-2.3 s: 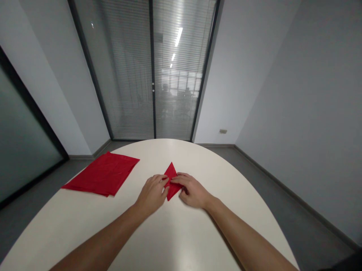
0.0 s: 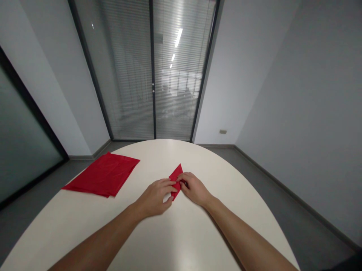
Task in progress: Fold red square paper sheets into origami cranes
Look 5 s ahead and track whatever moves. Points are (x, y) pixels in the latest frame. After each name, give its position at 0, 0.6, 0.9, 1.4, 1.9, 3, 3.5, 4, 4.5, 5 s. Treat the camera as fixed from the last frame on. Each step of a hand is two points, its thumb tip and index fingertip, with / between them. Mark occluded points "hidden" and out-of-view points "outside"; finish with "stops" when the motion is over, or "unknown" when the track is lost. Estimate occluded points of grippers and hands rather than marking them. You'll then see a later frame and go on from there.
partly folded red paper crane: (176, 181) (176, 182) (176, 181) (176, 181) (175, 178) (175, 179) (174, 181) (173, 182) (174, 186) (171, 187)
left hand: (170, 198)/(179, 192) (174, 197)/(180, 197) (174, 199)/(176, 206) (173, 198)/(179, 194) (172, 195)/(180, 188) (170, 191)/(176, 177) (171, 187)/(172, 177) (164, 188)/(171, 182) (165, 180)/(168, 179) (162, 180)/(164, 176)
right hand: (182, 183)/(176, 183) (181, 183)/(177, 182) (182, 182)/(178, 182) (185, 180)/(179, 180) (180, 182)/(175, 179) (176, 193)/(174, 173) (181, 190)/(176, 178) (185, 182)/(179, 180) (181, 178)/(180, 178) (179, 181)/(178, 181)

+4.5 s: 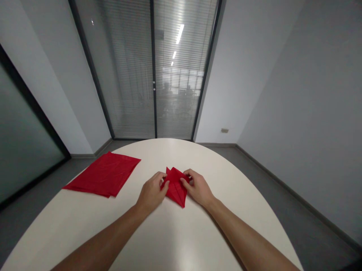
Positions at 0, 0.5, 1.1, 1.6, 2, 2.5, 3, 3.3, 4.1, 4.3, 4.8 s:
partly folded red paper crane: (175, 187) (173, 189) (176, 191) (176, 195) (177, 199) (178, 202) (176, 202) (176, 202) (177, 192) (177, 195) (172, 194)
left hand: (166, 181)/(169, 180) (163, 181)/(165, 176) (167, 179)/(166, 182) (171, 183)/(170, 186) (173, 188)/(172, 188) (171, 190)/(174, 189) (172, 188)/(174, 188) (172, 187)/(175, 187) (168, 184)/(171, 179) (169, 182)/(169, 176) (164, 175)/(161, 175)
right hand: (183, 179)/(182, 178) (181, 182)/(180, 182) (182, 179)/(182, 181) (181, 179)/(180, 182) (183, 181)/(180, 181) (185, 180)/(179, 175) (185, 178)/(182, 177) (182, 177)/(181, 174) (181, 179)/(180, 175) (180, 181)/(178, 181) (179, 191)/(173, 181)

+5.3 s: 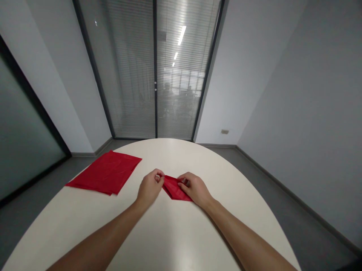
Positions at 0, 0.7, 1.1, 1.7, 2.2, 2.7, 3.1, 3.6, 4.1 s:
partly folded red paper crane: (176, 189) (178, 189) (172, 188) (172, 185) (170, 183) (173, 183) (171, 181) (174, 180) (175, 181)
left hand: (162, 178)/(164, 178) (164, 182)/(169, 182) (158, 179)/(162, 178) (170, 188)/(173, 177) (167, 185)/(165, 174) (171, 189)/(173, 178) (170, 188)/(170, 176) (170, 186)/(173, 179) (169, 183)/(172, 184)
right hand: (181, 184)/(178, 181) (186, 183)/(180, 180) (176, 193)/(170, 182) (172, 202)/(172, 180) (171, 202)/(172, 181) (180, 193)/(175, 178) (179, 193)/(171, 179) (184, 184)/(177, 181) (180, 183)/(179, 186)

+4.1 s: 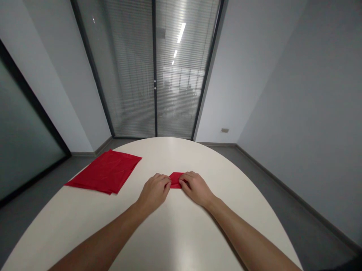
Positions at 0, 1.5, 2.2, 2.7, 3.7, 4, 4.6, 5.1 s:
partly folded red paper crane: (175, 180) (176, 181) (175, 181) (171, 178) (168, 179) (168, 179) (168, 179) (166, 176)
left hand: (169, 182)/(172, 183) (169, 194)/(181, 189) (173, 191)/(179, 189) (170, 188)/(176, 183) (166, 180)/(169, 181) (165, 181)/(169, 180) (164, 183)/(172, 180) (168, 183)/(170, 176)
right hand: (180, 181)/(179, 185) (180, 184)/(176, 179) (179, 198)/(175, 177) (178, 197)/(174, 178) (180, 185)/(173, 185) (181, 186)/(173, 186) (180, 187)/(173, 186) (183, 183)/(178, 183)

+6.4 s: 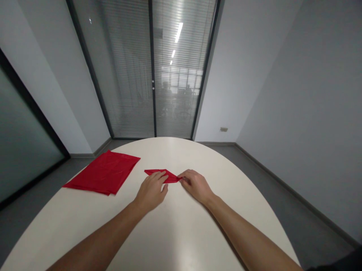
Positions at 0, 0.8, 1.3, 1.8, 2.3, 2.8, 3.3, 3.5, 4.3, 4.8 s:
left hand: (165, 184)/(170, 176) (167, 179)/(170, 176) (165, 177)/(164, 173) (168, 181)/(172, 172) (173, 187)/(176, 179) (170, 185)/(173, 179) (167, 181)/(171, 182) (165, 180)/(169, 181) (164, 184)/(171, 185) (169, 185)/(170, 181)
right hand: (183, 179)/(177, 178) (186, 169)/(184, 169) (186, 171)/(185, 171) (188, 174)/(185, 174) (184, 177)/(180, 171) (178, 183)/(173, 180) (180, 181)/(176, 182) (181, 181)/(174, 178) (183, 184)/(173, 184) (181, 190)/(170, 192)

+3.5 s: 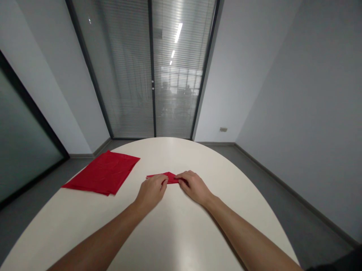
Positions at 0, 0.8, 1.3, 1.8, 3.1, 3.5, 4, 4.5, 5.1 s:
partly folded red paper crane: (169, 178) (168, 177) (171, 179) (174, 181) stops
left hand: (165, 180)/(169, 181) (164, 184)/(170, 185) (168, 185)/(170, 181) (171, 192)/(173, 179) (174, 198)/(178, 183) (174, 197)/(180, 184) (174, 197)/(182, 191) (172, 202)/(183, 205) (172, 198)/(182, 198)
right hand: (181, 181)/(174, 178) (183, 184)/(173, 184) (181, 190)/(170, 192) (183, 182)/(175, 179) (180, 183)/(175, 174) (182, 183)/(176, 171) (182, 182)/(176, 172) (181, 182)/(173, 181) (181, 183)/(173, 181)

